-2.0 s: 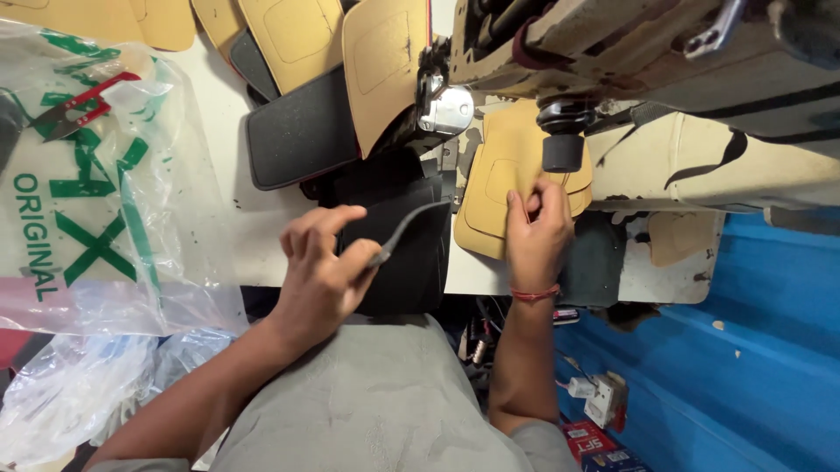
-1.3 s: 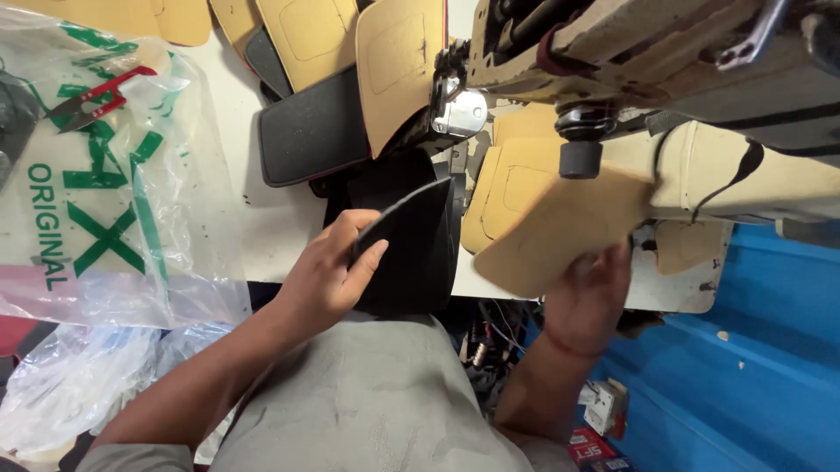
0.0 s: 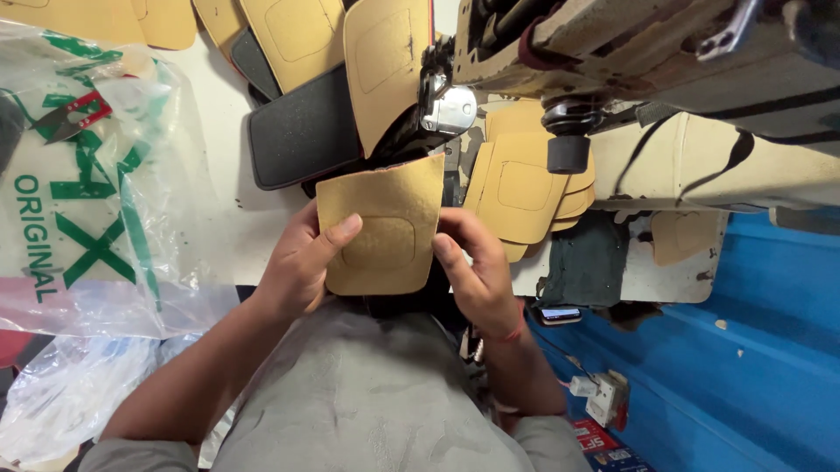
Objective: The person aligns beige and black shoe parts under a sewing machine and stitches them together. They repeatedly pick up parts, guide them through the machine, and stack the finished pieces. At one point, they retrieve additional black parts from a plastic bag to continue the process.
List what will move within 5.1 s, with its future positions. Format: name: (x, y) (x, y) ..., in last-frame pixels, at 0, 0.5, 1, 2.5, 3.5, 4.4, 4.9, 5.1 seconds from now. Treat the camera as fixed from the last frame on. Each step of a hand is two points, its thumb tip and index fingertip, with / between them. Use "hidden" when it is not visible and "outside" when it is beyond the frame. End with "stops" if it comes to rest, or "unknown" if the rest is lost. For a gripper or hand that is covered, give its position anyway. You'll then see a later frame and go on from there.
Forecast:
beige shoe part with square marking: (381, 229) (377, 194) (378, 182) (382, 172) (388, 59) (358, 66) (362, 106) (363, 98)
gray sewing machine lever: (803, 220) (803, 220) (829, 218) outside stops
left hand: (352, 220)/(369, 192) (352, 171)/(370, 144) (354, 162)/(370, 134) (366, 198)/(378, 169) (381, 81)/(389, 61) (366, 103)/(365, 81) (388, 132)/(383, 120) (401, 118)/(388, 100)
right hand: (444, 235)/(443, 213) (435, 199)/(425, 213) (751, 209)/(811, 202) (422, 241)/(409, 232) (440, 148)/(420, 163) (391, 242)/(400, 232) (408, 241)/(414, 233) (402, 244)/(409, 234)

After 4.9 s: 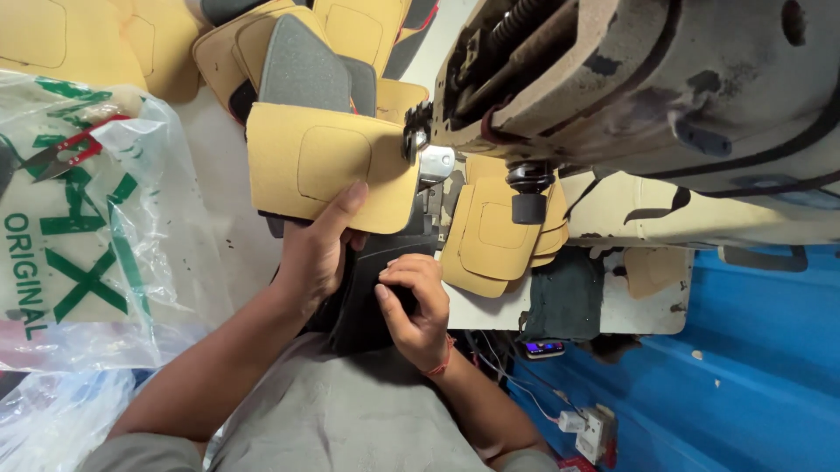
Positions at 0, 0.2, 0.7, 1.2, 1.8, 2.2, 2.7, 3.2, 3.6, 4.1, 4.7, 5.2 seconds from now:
beige shoe part with square marking: (333, 167) (334, 160) (339, 148) (343, 168) (344, 155) (363, 176) (360, 192) (364, 187) (369, 151) (363, 101) (379, 116) (375, 124)
left hand: (358, 189)/(354, 177) (369, 178)/(358, 160) (344, 161)/(363, 162) (338, 196)/(390, 196) (334, 188)/(383, 172) (385, 214)/(437, 226) (353, 213)/(315, 159) (350, 221)/(320, 178) (370, 189)/(335, 140) (367, 137)/(326, 83) (371, 166)/(340, 120) (379, 301)/(381, 277)
right hand: (381, 288)/(386, 281) (375, 290)/(380, 281) (377, 290)/(382, 282) (395, 281)/(399, 271) (497, 310)/(494, 301) (656, 466)/(650, 446) (379, 266)/(386, 267) (398, 261)/(399, 260) (421, 222)/(410, 238) (728, 251)/(748, 248) (556, 241)/(580, 234) (501, 244)/(529, 231)

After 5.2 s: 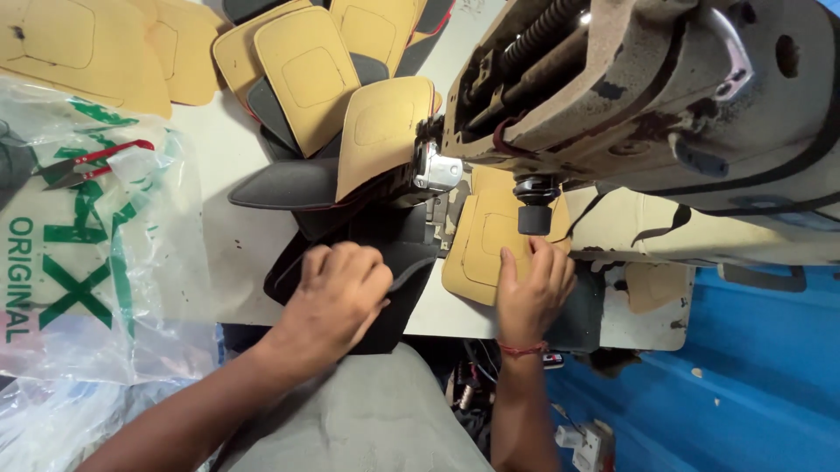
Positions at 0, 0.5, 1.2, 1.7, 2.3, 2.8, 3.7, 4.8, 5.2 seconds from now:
beige shoe part with square marking: (492, 240) (464, 242) (408, 314) (366, 284) (358, 259) (355, 241) (356, 232) (367, 124) (333, 121)
black shoe part: (391, 288) (406, 324) (387, 259) hidden hidden hidden hidden hidden hidden
left hand: (380, 307)/(383, 284) (391, 325)/(391, 309) (367, 264)/(378, 249) (347, 255)/(364, 240) (350, 217)/(357, 201) (344, 199)/(351, 181) (345, 265)/(350, 211) (359, 161)/(371, 144) (355, 174)/(361, 173)
right hand: (502, 252)/(531, 240) (486, 266)/(487, 250) (448, 309)/(443, 296) (415, 301)/(424, 284) (416, 256)/(413, 268) (636, 269)/(675, 265) (400, 292)/(396, 293) (416, 215)/(395, 215) (365, 273)/(365, 266)

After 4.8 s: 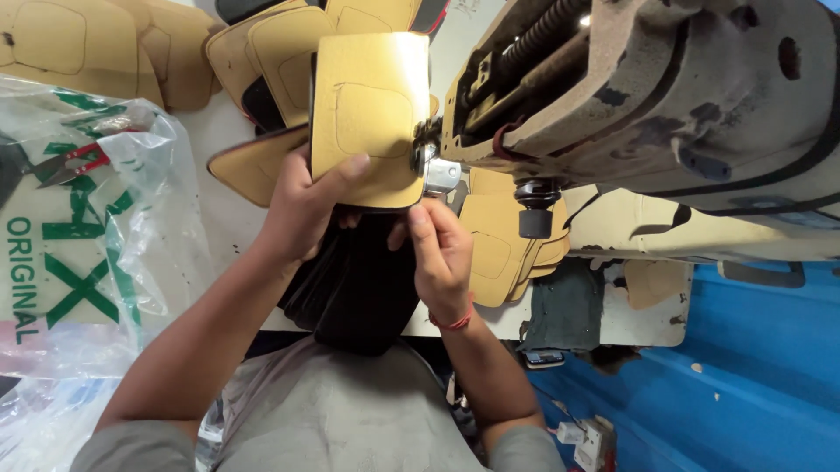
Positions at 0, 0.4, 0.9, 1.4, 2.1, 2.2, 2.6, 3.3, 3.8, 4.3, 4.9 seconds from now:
beige shoe part with square marking: (370, 121) (330, 119) (335, 177) (336, 170) (331, 159) (333, 169) (358, 202) (375, 207) (368, 195) (373, 147) (369, 108)
left hand: (361, 159)/(372, 142) (356, 172)/(362, 172) (363, 222)/(373, 220) (384, 207)/(381, 206) (370, 178)/(392, 210) (371, 190)/(398, 219) (402, 213)/(434, 233) (358, 228)/(334, 180) (355, 245)/(335, 209) (371, 197)/(350, 152) (375, 165)/(354, 116)
right hand: (417, 212)/(396, 213) (367, 271)/(367, 264) (373, 277)/(374, 271) (374, 278)/(374, 271) (375, 275)/(378, 272) (381, 281)/(384, 270) (427, 265)/(421, 237) (408, 276)/(391, 259) (406, 257)/(387, 260) (435, 224)/(419, 219) (657, 259)/(676, 252)

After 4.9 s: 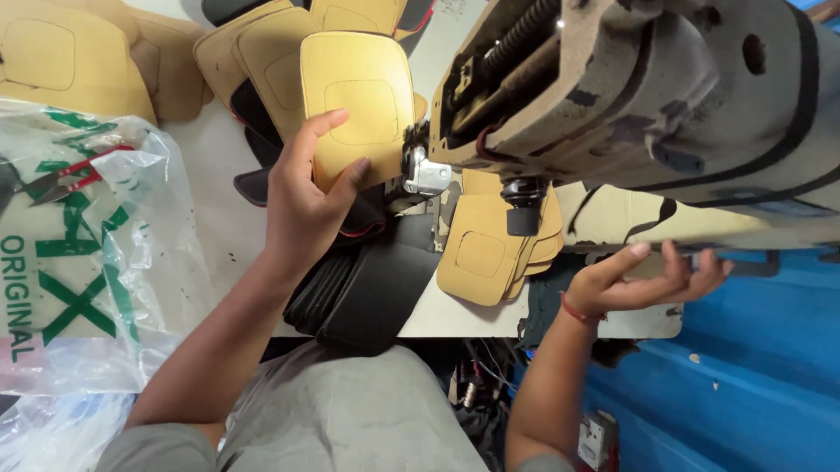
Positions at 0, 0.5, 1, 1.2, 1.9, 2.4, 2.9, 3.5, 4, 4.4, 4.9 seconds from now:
beige shoe part with square marking: (357, 109) (347, 96) (358, 96) (364, 107) (363, 131) (353, 141) stops
beige shoe part with square marking: (480, 249) (480, 249) (480, 249) (480, 249) (480, 249) (474, 242) (467, 252) (386, 274) (371, 269) (369, 265) (347, 252)
black shoe part: (381, 291) (381, 291) (381, 291) (381, 291) (381, 291) (388, 285) (393, 273) (383, 214) hidden hidden hidden
gray sewing machine lever: (738, 264) (720, 257) (720, 261) (725, 260) (746, 258) stops
left hand: (363, 165)/(340, 117) (365, 157)/(352, 102) (369, 160)/(362, 108) (369, 166)/(361, 111) (362, 193)/(344, 162) (378, 286)/(365, 253) (371, 274)/(368, 248) (360, 254)/(374, 230) (350, 257)/(365, 237) (349, 254)/(365, 238) (338, 233)/(336, 213)
right hand: (648, 250)/(667, 242) (633, 242)/(638, 242) (628, 239)/(632, 241) (633, 236)/(631, 240) (528, 249)/(550, 236) (477, 259)/(518, 235) (495, 270)/(492, 252) (434, 285)/(432, 272) (411, 282)/(421, 270) (411, 276)/(420, 273) (401, 255)/(400, 269)

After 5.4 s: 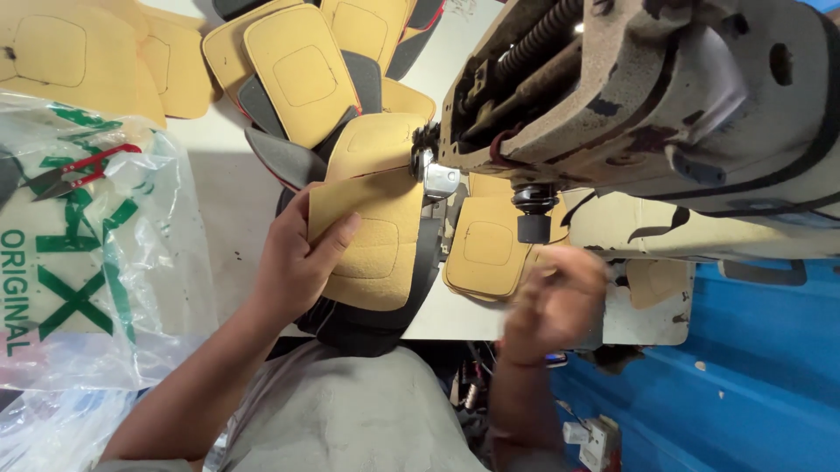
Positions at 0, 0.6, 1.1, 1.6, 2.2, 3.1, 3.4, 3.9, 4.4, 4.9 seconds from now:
beige shoe part with square marking: (366, 240) (365, 233) (361, 235) (365, 209) (374, 144) (337, 169) (341, 177) (337, 146) (333, 156) (333, 175)
left hand: (354, 219)/(350, 200) (350, 209)/(351, 189) (356, 268)/(349, 215) (354, 246)/(366, 211) (362, 174)/(370, 157) (350, 202)/(368, 199) (361, 209)/(382, 220) (366, 168)/(396, 186) (358, 186)/(393, 212) (361, 198)/(405, 207)
right hand: (539, 274)/(548, 259) (688, 271)/(720, 257) (403, 295)/(390, 287) (410, 274)/(391, 269) (420, 214)/(404, 227) (381, 277)/(381, 273) (374, 288)/(378, 285) (377, 284)/(381, 279) (386, 291)/(388, 278) (386, 293)/(389, 279)

